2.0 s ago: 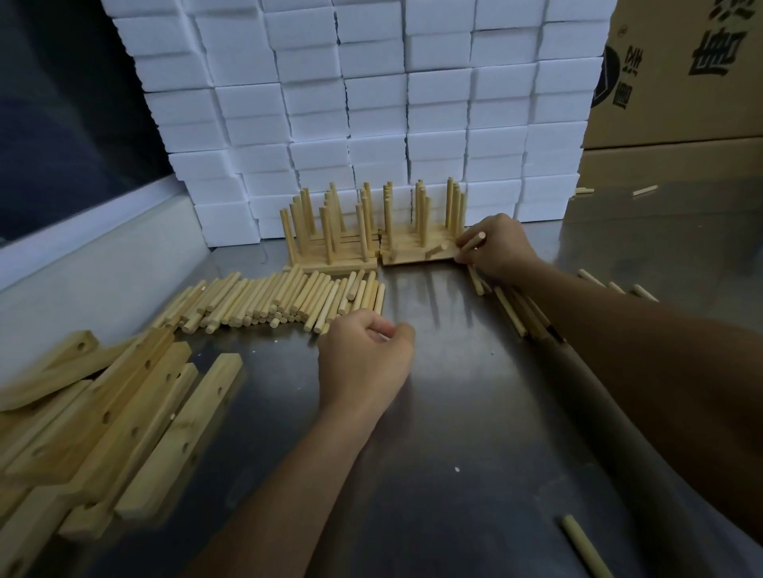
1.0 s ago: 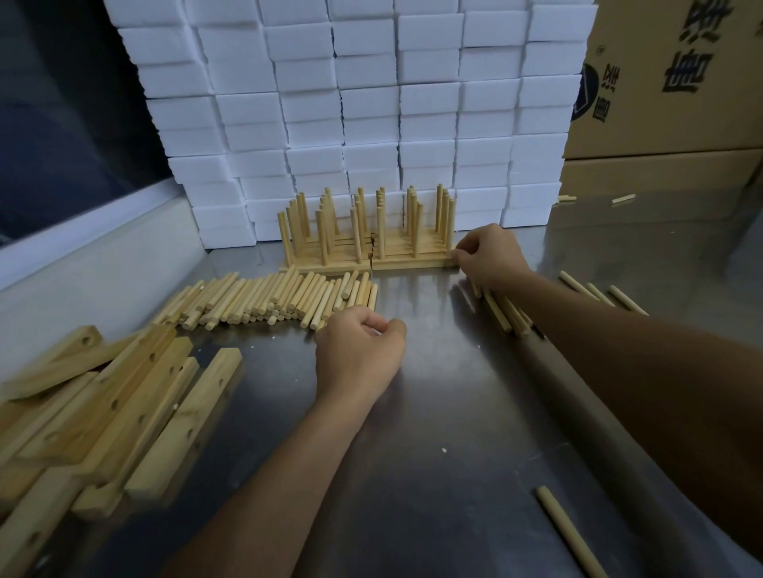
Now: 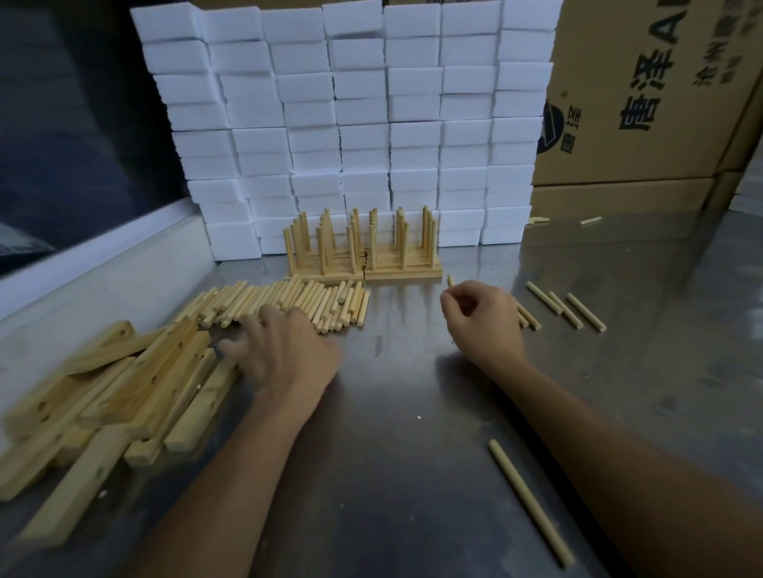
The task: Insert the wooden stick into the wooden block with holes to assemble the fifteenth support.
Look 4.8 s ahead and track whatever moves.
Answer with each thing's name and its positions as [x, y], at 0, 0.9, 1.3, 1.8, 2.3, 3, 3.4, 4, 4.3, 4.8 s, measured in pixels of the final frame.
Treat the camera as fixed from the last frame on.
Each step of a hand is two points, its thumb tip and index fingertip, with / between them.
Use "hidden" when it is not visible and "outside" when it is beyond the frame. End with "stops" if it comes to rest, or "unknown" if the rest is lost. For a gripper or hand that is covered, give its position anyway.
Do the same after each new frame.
wooden block with holes: [204, 403] [284, 351] [319, 329] [313, 333] [313, 333] [315, 327] [320, 325] [328, 327] [329, 325] [326, 320]
short wooden stick: [362, 307] [362, 307] [362, 307] [362, 307] [362, 307] [362, 307] [371, 312] [400, 331] [412, 309] [411, 319]
left hand: [321, 335]/[300, 331] [287, 343]/[281, 329] [303, 303]/[301, 284] [316, 303]/[324, 292] [314, 313]/[325, 300] [319, 312]/[328, 304] [323, 313]/[328, 302] [336, 317]/[337, 305] [336, 316]/[332, 302] [341, 306]/[324, 333]
right hand: [446, 293]/[441, 293] [431, 309]/[426, 311] [423, 315]/[419, 316] [413, 330]/[411, 329] [407, 336]/[407, 334] [347, 318]/[356, 317] [364, 321]/[375, 321] [408, 346]/[400, 328] [409, 328]/[401, 313] [384, 307]/[405, 337]

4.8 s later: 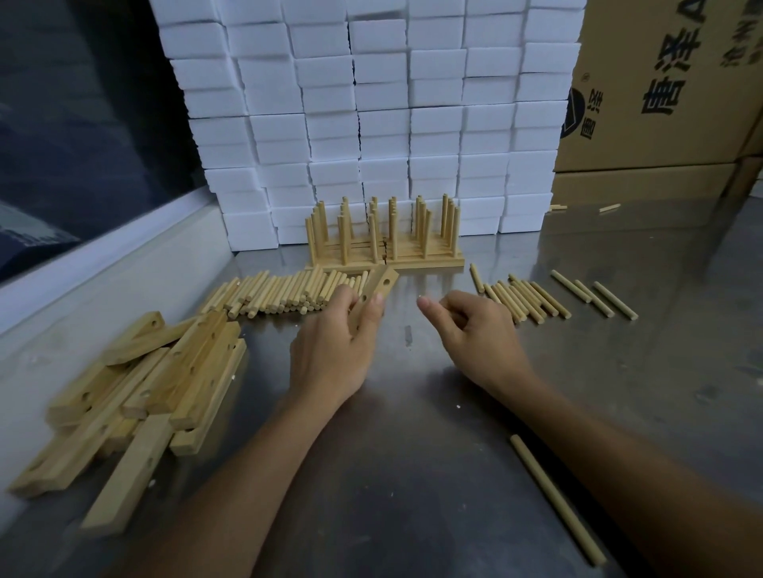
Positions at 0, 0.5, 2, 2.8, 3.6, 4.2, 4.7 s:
wooden block with holes: [365, 310] [372, 308] [385, 310] [343, 298] [345, 299] [352, 296] [375, 299]
short wooden stick: [442, 309] [415, 304] [428, 293] [365, 252] [369, 252] [381, 249] [418, 258]
short wooden stick: [495, 299] [495, 299] [495, 299] hidden [475, 308] [432, 299] [436, 296]
left hand: [378, 296]/[358, 323] [384, 302]/[372, 321] [395, 311]/[389, 317] [343, 303]/[351, 311] [344, 305]/[352, 308] [348, 315]/[362, 313] [373, 303]/[381, 293]
right hand: [420, 297]/[439, 327] [415, 307]/[406, 303] [431, 291]/[417, 302] [457, 313]/[470, 302] [481, 318]/[480, 317] [433, 295]/[442, 327] [420, 293]/[440, 320]

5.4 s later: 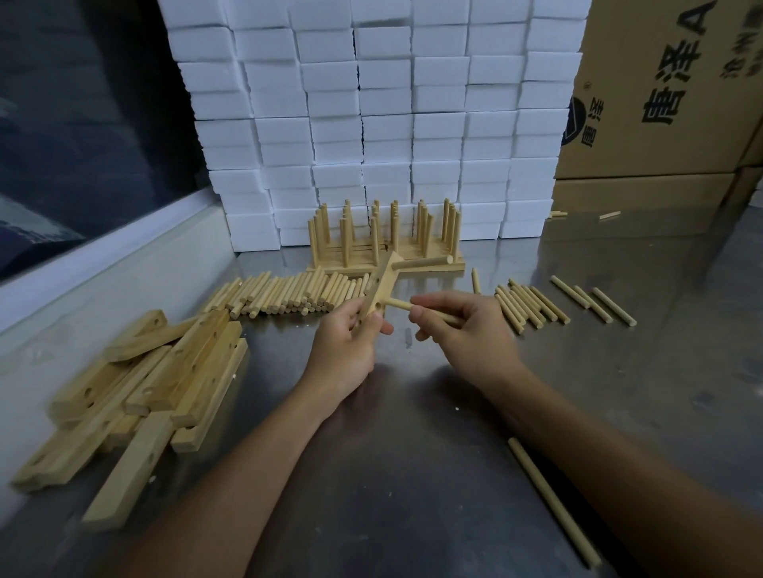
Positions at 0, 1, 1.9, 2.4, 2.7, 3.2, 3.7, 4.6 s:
wooden block with holes: [377, 296] [384, 302] [395, 300] [346, 302] [343, 303] [332, 305] [320, 312] [348, 312]
short wooden stick: [423, 262] [442, 277] [448, 273] [354, 241] [354, 242] [336, 249] [332, 250] [369, 249]
short wooden stick: [422, 311] [405, 315] [416, 312] [369, 271] [369, 267] [350, 265] [339, 273] [377, 282]
short wooden stick: [509, 315] [509, 315] [509, 315] [493, 312] [485, 310] [474, 308] [454, 311] [389, 341]
left hand: [376, 306]/[388, 301] [386, 312]/[387, 323] [393, 314]/[403, 311] [343, 306]/[359, 294] [340, 305]/[356, 295] [331, 311]/[348, 304] [316, 300]/[336, 305] [336, 288]/[361, 319]
right hand: [415, 310]/[411, 299] [404, 318]/[413, 328] [422, 302]/[415, 320] [466, 304]/[474, 304] [484, 319]/[495, 321] [477, 330]/[473, 300] [436, 301]/[446, 321] [375, 343]/[365, 339]

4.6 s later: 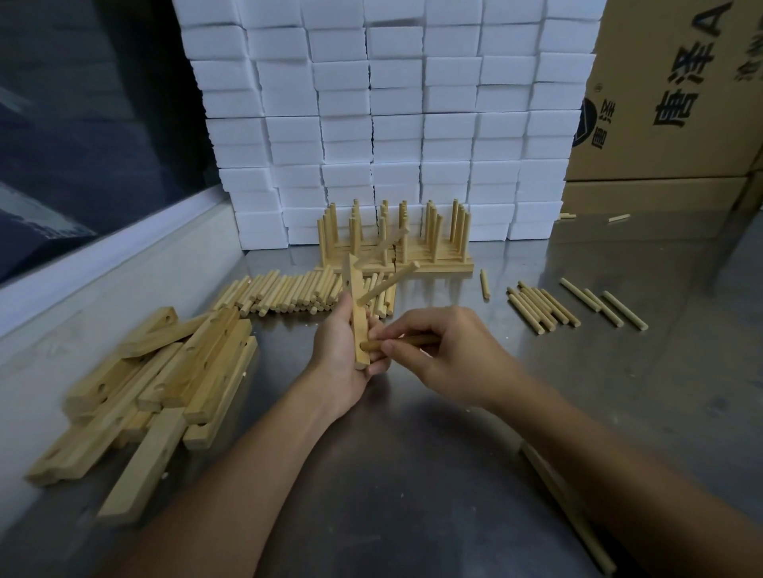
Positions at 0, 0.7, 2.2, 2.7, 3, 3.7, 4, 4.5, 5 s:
wooden block with holes: [359, 312] [369, 313] [376, 312] [422, 302] [443, 272] [433, 270] stops
short wooden stick: [380, 249] [405, 254] [362, 253] [398, 256] [412, 242] [406, 244] stops
short wooden stick: [389, 282] [406, 295] [404, 272] [442, 264] [452, 241] [437, 244] stops
short wooden stick: [403, 342] [399, 350] [446, 290] [488, 266] [491, 233] [470, 239] stops
left hand: [347, 288]/[372, 319] [354, 290]/[380, 321] [384, 308]/[386, 302] [379, 311]/[356, 299] [360, 319]/[360, 326] [368, 325]/[364, 328] [368, 324]/[364, 328] [365, 325]/[361, 330] [329, 307]/[326, 322]
right hand: [386, 344]/[377, 339] [383, 340]/[387, 366] [420, 314]/[421, 326] [464, 305]/[464, 302] [480, 269]/[481, 267] [459, 267]/[466, 262] [458, 260]/[469, 271] [462, 260]/[460, 264] [473, 292]/[467, 293]

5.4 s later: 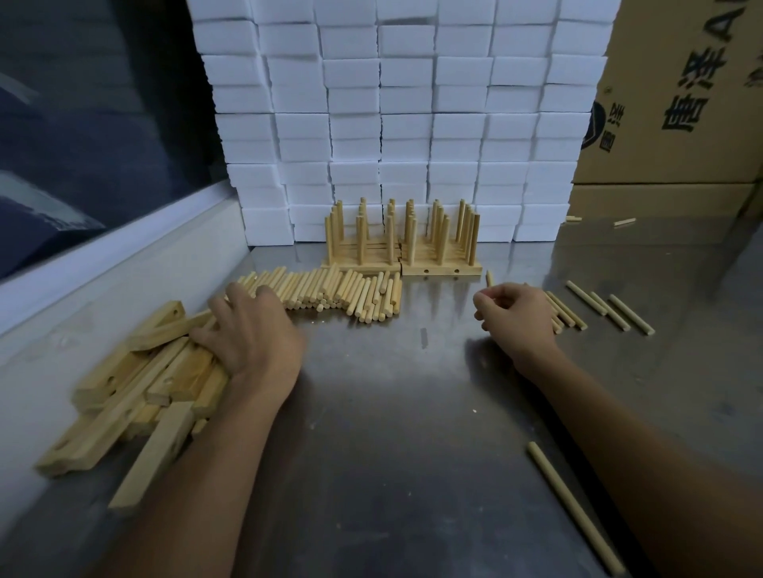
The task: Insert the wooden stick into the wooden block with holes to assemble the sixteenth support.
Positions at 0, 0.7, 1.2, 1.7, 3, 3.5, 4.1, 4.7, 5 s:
darker wooden block with holes: [198, 364] [281, 374] [400, 317] [388, 350] [379, 334] [377, 337] [371, 328] [379, 315] [382, 322]
short wooden stick: [489, 279] [489, 279] [489, 279] [489, 279] [481, 309] [466, 309] [447, 287] [423, 303] [426, 309]
left hand: [277, 321]/[265, 306] [347, 294]/[358, 270] [406, 310]/[400, 293] [400, 324]/[408, 335] [385, 321]/[393, 316] [385, 323]/[389, 320] [386, 297]/[391, 288] [398, 301]/[411, 287] [403, 305]/[410, 307]
right hand: [479, 295]/[475, 297] [470, 296]/[466, 295] [409, 303]/[406, 303] [416, 301]/[419, 298] [479, 304]/[495, 305] [450, 300]/[452, 307] [441, 286]/[430, 274] [411, 300]/[404, 284] [412, 306]/[414, 301]

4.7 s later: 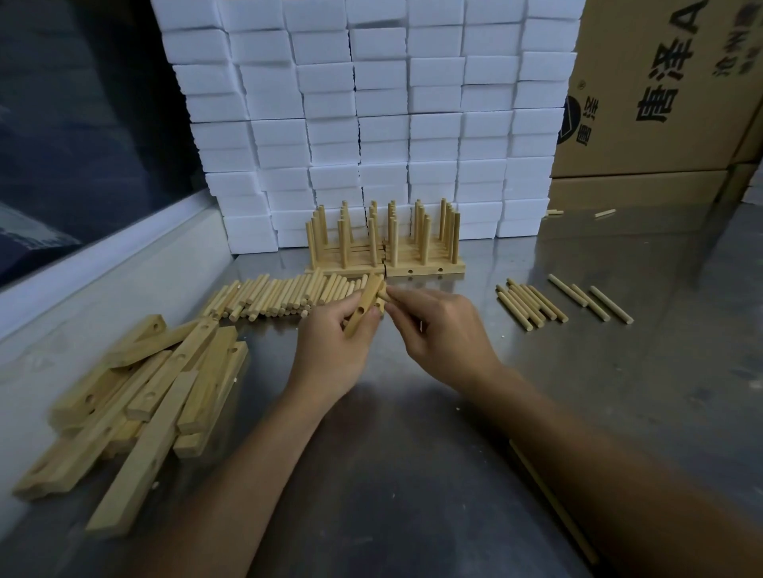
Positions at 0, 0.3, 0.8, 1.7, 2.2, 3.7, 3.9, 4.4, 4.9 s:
darker wooden block with holes: [356, 319] [360, 326] [372, 330] [363, 334] [325, 331] [341, 338] stops
short wooden stick: [402, 305] [405, 310] [405, 306] [383, 270] [330, 264] [348, 267] stops
short wooden stick: hidden hidden hidden hidden [380, 296] [447, 313] [450, 320] [441, 286] [411, 287]
left hand: [378, 304]/[390, 289] [383, 308]/[391, 309] [384, 323]/[394, 296] [365, 306]/[386, 316] [310, 302]/[337, 308] [330, 309]/[356, 312] stops
right hand: [391, 302]/[384, 286] [393, 308]/[394, 303] [402, 298]/[404, 301] [390, 307]/[385, 307] [370, 291]/[391, 311] [436, 289]/[426, 293] [436, 290]/[427, 292] [440, 277]/[429, 263] [404, 283]/[395, 288]

